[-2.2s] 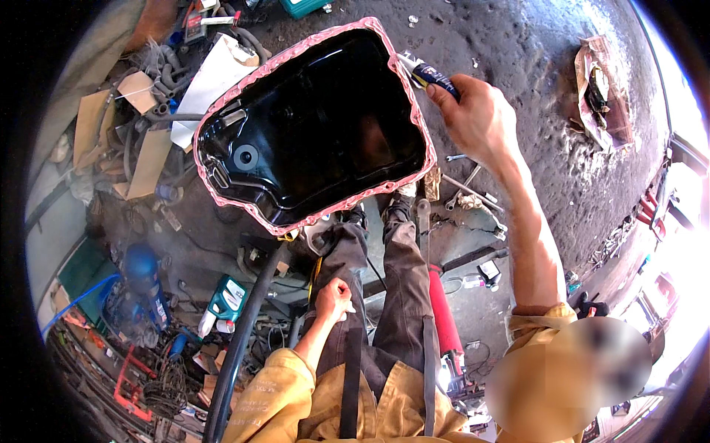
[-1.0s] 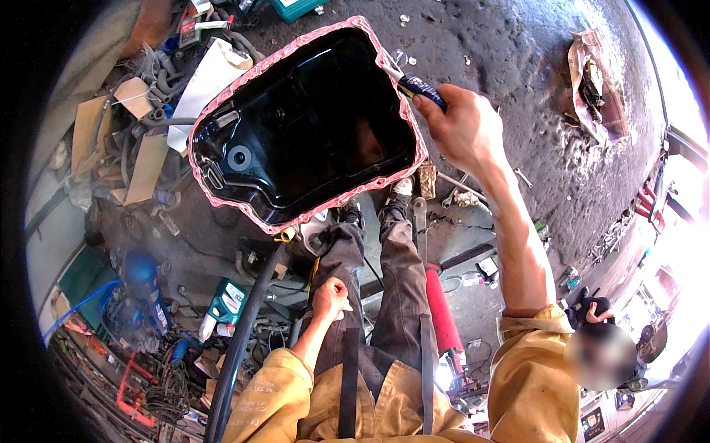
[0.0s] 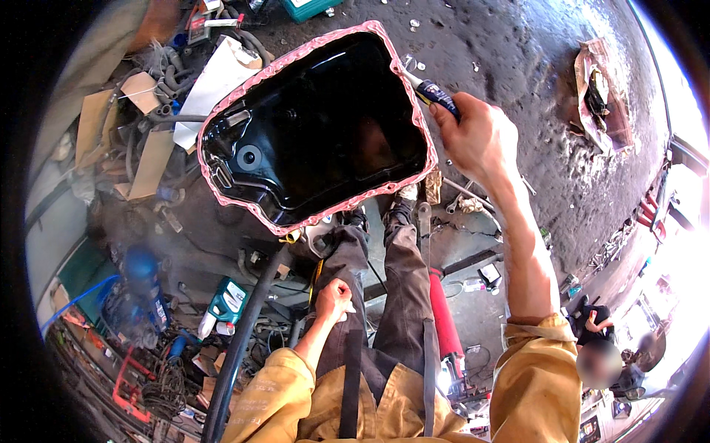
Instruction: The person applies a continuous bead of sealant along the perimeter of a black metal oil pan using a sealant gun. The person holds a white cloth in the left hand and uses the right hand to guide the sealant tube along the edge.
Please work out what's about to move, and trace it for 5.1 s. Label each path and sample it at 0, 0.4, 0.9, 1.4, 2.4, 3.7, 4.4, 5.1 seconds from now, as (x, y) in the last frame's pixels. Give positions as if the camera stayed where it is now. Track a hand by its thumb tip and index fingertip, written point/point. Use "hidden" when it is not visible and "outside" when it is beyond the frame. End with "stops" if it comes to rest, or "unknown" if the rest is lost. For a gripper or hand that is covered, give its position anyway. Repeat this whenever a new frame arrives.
dark blue sealant tube with white nozzle: (435, 95) (425, 55) (410, 40) (413, 47) (417, 52) (463, 145) (453, 149) (447, 150)
right hand: (435, 106)/(454, 117) (424, 66)/(440, 75) (410, 48)/(429, 57) (416, 58)/(433, 68) (419, 61)/(437, 72) (461, 158)/(477, 171) (452, 162)/(466, 173) (448, 166)/(464, 174)

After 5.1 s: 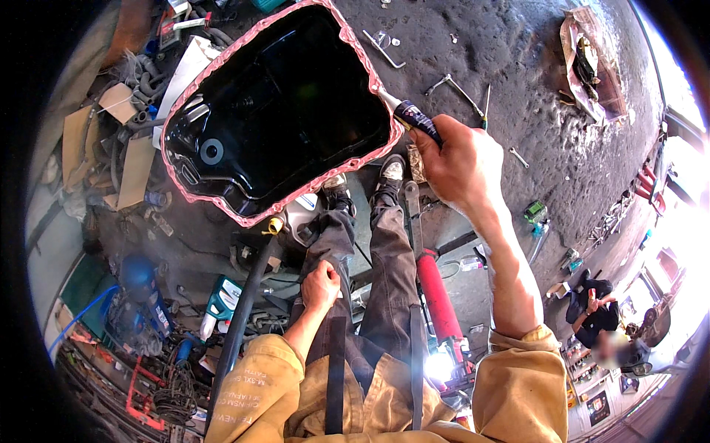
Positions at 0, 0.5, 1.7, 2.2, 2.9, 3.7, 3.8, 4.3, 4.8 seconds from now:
dark blue sealant tube with white nozzle: (414, 117) (412, 118) (417, 125) (429, 136) (432, 144) (427, 170) (427, 169) (418, 175) (414, 179)
right hand: (416, 134)/(436, 143) (414, 134)/(436, 145) (419, 143)/(442, 154) (430, 151)/(453, 163) (432, 159)/(453, 171) (426, 184)/(444, 194) (425, 184)/(442, 195) (417, 188)/(435, 199) (412, 192)/(430, 204)

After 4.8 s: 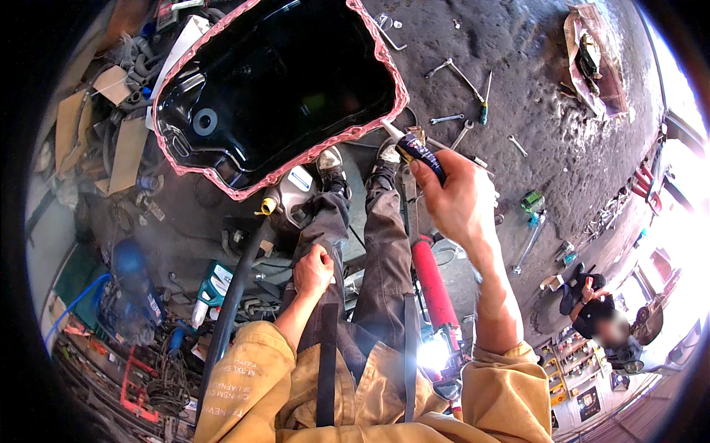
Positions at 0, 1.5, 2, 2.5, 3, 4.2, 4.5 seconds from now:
dark blue sealant tube with white nozzle: (417, 152) (394, 167) (392, 161) (383, 165) (374, 174) (366, 174) (356, 186)
right hand: (415, 165)/(434, 179) (389, 181)/(403, 196) (387, 175)/(403, 191) (378, 179)/(397, 195) (369, 189)/(391, 203) (360, 189)/(380, 203) (352, 199)/(372, 210)

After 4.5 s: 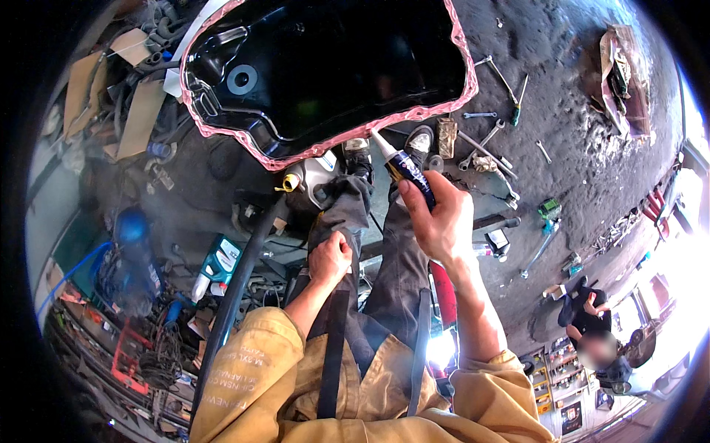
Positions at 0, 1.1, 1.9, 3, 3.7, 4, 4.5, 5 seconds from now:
dark blue sealant tube with white nozzle: (407, 171) (398, 173) (356, 184) (359, 190) (361, 192) stops
small white cloth: (349, 269) (352, 269) (358, 272) (344, 274) (302, 229) (296, 241) (301, 230) (266, 231)
left hand: (345, 245)/(341, 243) (347, 245)/(343, 244) (350, 248)/(347, 246) (342, 245)/(341, 243) (296, 176)/(291, 151) (288, 185)/(287, 163) (293, 175)/(293, 150) (252, 178)/(253, 173)
right hand: (403, 183)/(419, 198) (402, 194)/(420, 203) (361, 205)/(378, 212) (365, 211)/(378, 211) stops

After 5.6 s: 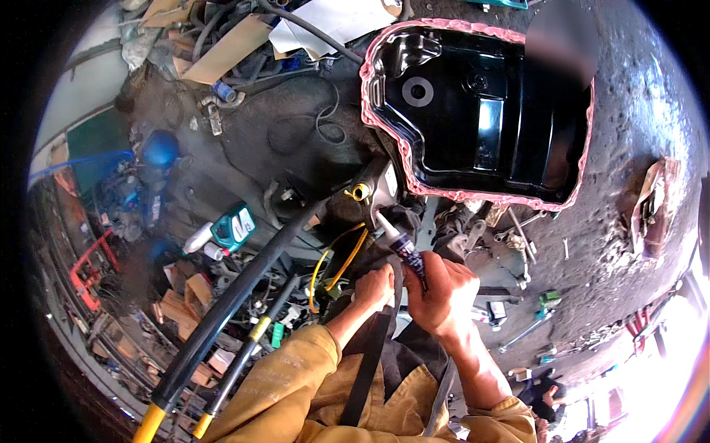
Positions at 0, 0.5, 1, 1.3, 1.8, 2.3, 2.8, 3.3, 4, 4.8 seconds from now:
dark blue sealant tube with white nozzle: (406, 251) (388, 140) (404, 92) (408, 98) (404, 118) (405, 93) (414, 45) (422, 39) (420, 39) (407, 61)
right hand: (412, 270)/(424, 271) (389, 168)/(416, 180) (404, 109)/(435, 122) (409, 115)/(438, 128) (406, 136)/(438, 145) (404, 114)/(438, 130) (414, 60)/(448, 69) (422, 56)/(454, 60) (421, 53)/(451, 62) (411, 77)/(442, 84)

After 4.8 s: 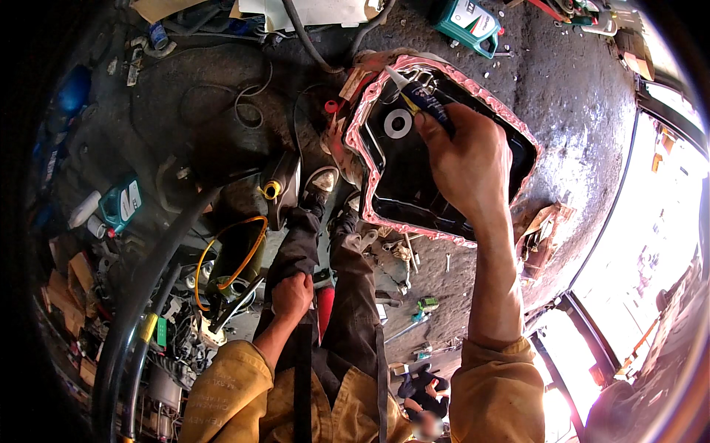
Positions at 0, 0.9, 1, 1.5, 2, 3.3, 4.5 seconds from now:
dark blue sealant tube with white nozzle: (423, 101) (447, 90) (449, 89) (463, 91) (471, 93) (563, 109) (474, 314)
left hand: (310, 276)/(302, 285) (309, 276)/(301, 285) (310, 276)/(301, 284) (309, 276)/(301, 284) (310, 275)/(301, 284) (308, 277)/(299, 284) (326, 87)/(298, 116)
right hand: (422, 120)/(440, 134) (444, 104)/(459, 119) (446, 102)/(460, 117) (460, 108)/(472, 120) (469, 111)/(479, 121) (552, 109)/(540, 128) (484, 316)/(474, 310)

